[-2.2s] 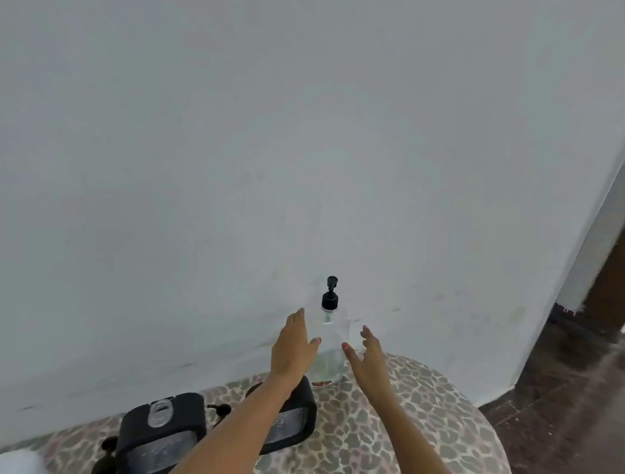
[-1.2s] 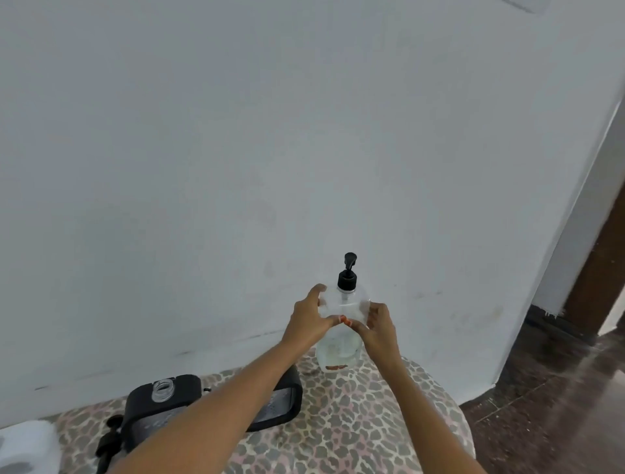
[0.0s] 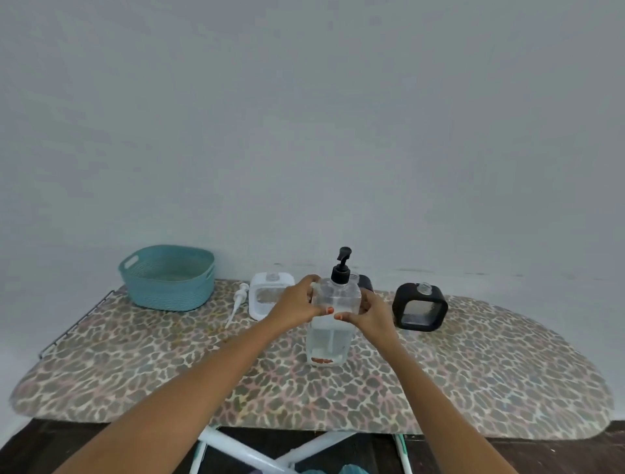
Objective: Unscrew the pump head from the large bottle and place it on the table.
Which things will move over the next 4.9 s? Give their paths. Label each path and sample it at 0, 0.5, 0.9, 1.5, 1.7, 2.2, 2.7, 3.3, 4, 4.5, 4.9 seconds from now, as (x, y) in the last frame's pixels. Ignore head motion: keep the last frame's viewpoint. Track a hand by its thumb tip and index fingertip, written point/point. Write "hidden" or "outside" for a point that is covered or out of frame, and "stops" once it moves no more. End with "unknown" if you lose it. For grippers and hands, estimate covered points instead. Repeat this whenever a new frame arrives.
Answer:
black pump head with long tube: (341, 270) (338, 282) (338, 276) (339, 276) (338, 276) (335, 276) (338, 278) (338, 275) (352, 245) (400, 211) (427, 208)
left hand: (335, 308)/(322, 276) (332, 319)/(321, 286) (338, 307)/(330, 285) stops
right hand: (332, 315)/(350, 291) (333, 333)/(344, 296) (321, 284)/(338, 283) (325, 288)/(343, 267) (329, 285)/(348, 263) (329, 286)/(348, 264) (332, 285)/(341, 262) (323, 283)/(341, 269) (339, 248)/(349, 243) (388, 209)/(396, 205) (416, 203)/(424, 200)

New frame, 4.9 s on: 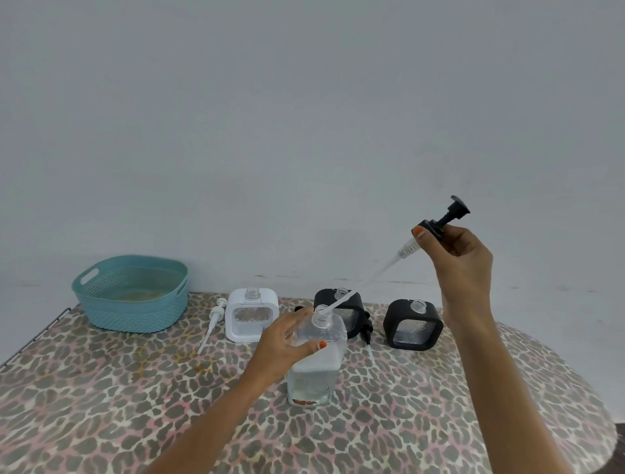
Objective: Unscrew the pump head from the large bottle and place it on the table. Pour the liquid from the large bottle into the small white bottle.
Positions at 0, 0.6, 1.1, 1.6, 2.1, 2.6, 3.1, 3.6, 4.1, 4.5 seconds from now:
black pump head with long tube: (430, 230) (445, 234) (491, 351) (484, 396) (475, 406) stops
left hand: (321, 343)/(313, 307) (321, 341)/(314, 308) (322, 337)/(312, 304) (320, 338)/(310, 306) (317, 339)/(308, 305) (321, 339)/(311, 304) (322, 338)/(314, 308) (247, 312)/(223, 286) (251, 318)/(241, 293) (248, 325)/(236, 303)
right hand: (418, 224)/(426, 221) (436, 230)/(444, 227) (483, 343)/(484, 358) (478, 383)/(480, 403) (466, 393)/(475, 415) (417, 375)/(429, 367) (308, 371)/(317, 319) (305, 374)/(316, 331) (309, 375)/(315, 341) (304, 380)/(314, 340)

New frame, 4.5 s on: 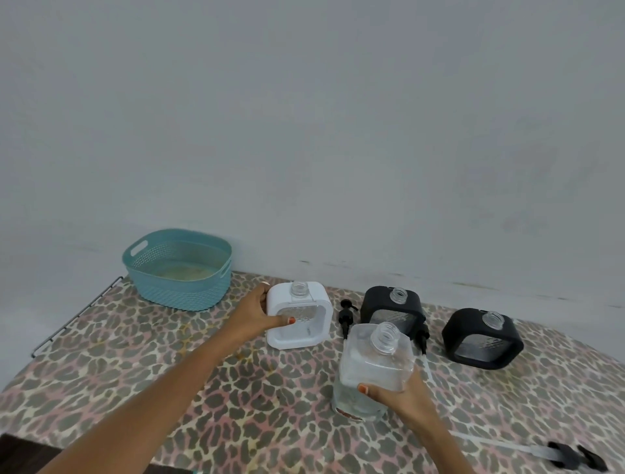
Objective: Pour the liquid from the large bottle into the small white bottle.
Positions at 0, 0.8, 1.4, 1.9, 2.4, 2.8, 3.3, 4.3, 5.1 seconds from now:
large clear plastic bottle: (372, 373) (435, 327) (420, 324) (419, 323) (414, 320) (420, 317) (424, 315) (432, 312) (435, 312)
small white square bottle: (299, 316) (320, 391) (329, 384) (329, 387) (325, 388) (327, 386) (328, 391) stops
left hand: (293, 320)/(282, 294) (315, 406)/(314, 336) (321, 380)/(319, 343) (333, 387)/(324, 341) (325, 392)/(321, 339) (326, 382)/(322, 343) (330, 394)/(325, 344) stops
right hand: (358, 402)/(368, 349) (414, 351)/(439, 305) (406, 344)/(411, 294) (409, 338)/(410, 292) (408, 336)/(408, 290) (410, 333)/(408, 290) (415, 327)/(410, 288) (421, 328)/(417, 286) (426, 327)/(419, 284)

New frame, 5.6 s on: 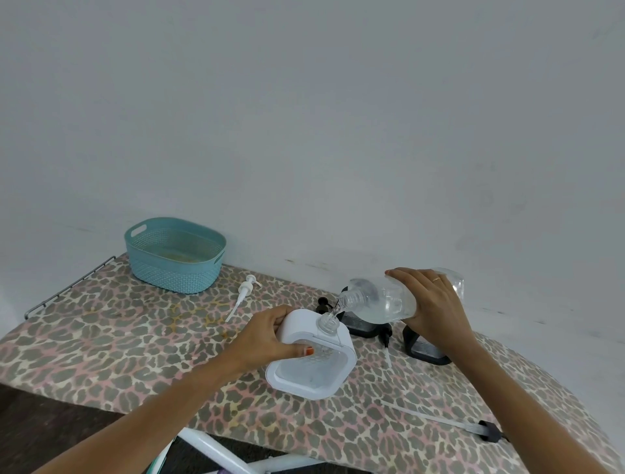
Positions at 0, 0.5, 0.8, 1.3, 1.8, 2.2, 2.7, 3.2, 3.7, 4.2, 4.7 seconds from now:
large clear plastic bottle: (399, 297) (401, 297) (401, 296) (402, 296) (404, 298) (404, 299) (395, 307) (388, 314) (382, 331) (376, 344) (386, 341)
small white square bottle: (311, 354) (314, 353) (315, 355) (317, 356) (319, 356) (320, 355) (322, 353) (314, 334) (292, 303) (284, 295) (284, 294)
left hand: (316, 355)/(310, 319) (316, 352)/(310, 318) (316, 354)/(308, 321) (318, 356)/(311, 319) (319, 356)/(312, 321) (321, 354)/(312, 321) (323, 352)/(313, 319) (316, 334)/(304, 304) (284, 304)/(280, 279) (277, 295)/(274, 273) (281, 294)/(272, 263)
right hand: (390, 312)/(390, 272) (389, 312)/(391, 273) (393, 310)/(392, 273) (396, 309)/(392, 271) (400, 313)/(393, 274) (398, 316)/(394, 275) (387, 323)/(389, 285) (376, 331)/(396, 296) (367, 348)/(386, 317) (357, 368)/(374, 327) (363, 369)/(388, 328)

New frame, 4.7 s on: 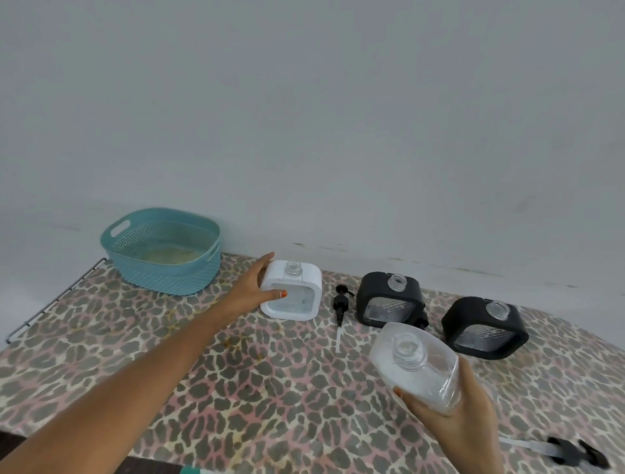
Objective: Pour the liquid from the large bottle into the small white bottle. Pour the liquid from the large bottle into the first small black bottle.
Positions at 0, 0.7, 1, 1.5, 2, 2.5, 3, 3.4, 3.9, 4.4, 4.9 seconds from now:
large clear plastic bottle: (422, 369) (489, 407) (522, 419) (521, 428) (500, 387) (445, 334) (433, 337) (440, 330) (447, 328) (453, 327) (458, 325)
small black square bottle: (390, 301) (390, 301) (383, 301) (387, 305) (353, 340) (340, 377) (339, 389) (339, 391) (341, 390) stops
left hand: (287, 292)/(275, 253) (382, 300)/(376, 262) (387, 309)/(378, 272) (392, 311)/(382, 282) (352, 353)/(347, 311) (330, 400)/(334, 345) (334, 419)/(334, 355) (333, 428)/(334, 361) (335, 424)/(335, 357) stops
right hand: (391, 406)/(424, 353) (444, 436)/(502, 391) (479, 448)/(513, 383) (478, 453)/(511, 388) (481, 426)/(506, 351) (427, 368)/(449, 310) (428, 357)/(432, 307) (430, 347)/(429, 301) (433, 350)/(431, 300) (439, 348)/(437, 297) (448, 349)/(443, 295)

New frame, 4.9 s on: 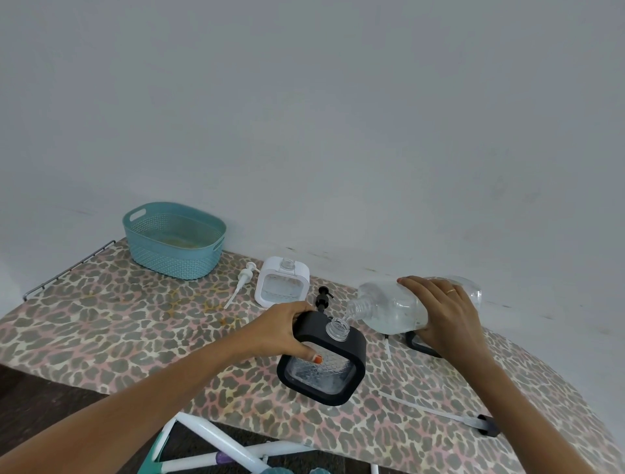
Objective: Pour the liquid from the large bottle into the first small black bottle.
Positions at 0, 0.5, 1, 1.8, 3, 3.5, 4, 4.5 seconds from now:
large clear plastic bottle: (413, 305) (416, 304) (417, 304) (420, 303) (427, 302) stops
right hand: (405, 327)/(403, 280) (412, 324)/(406, 279) (415, 321)/(406, 280) (412, 319)/(410, 279) (422, 318)/(417, 277) (423, 320)/(416, 278) (427, 322)/(417, 279) (434, 326)/(419, 279)

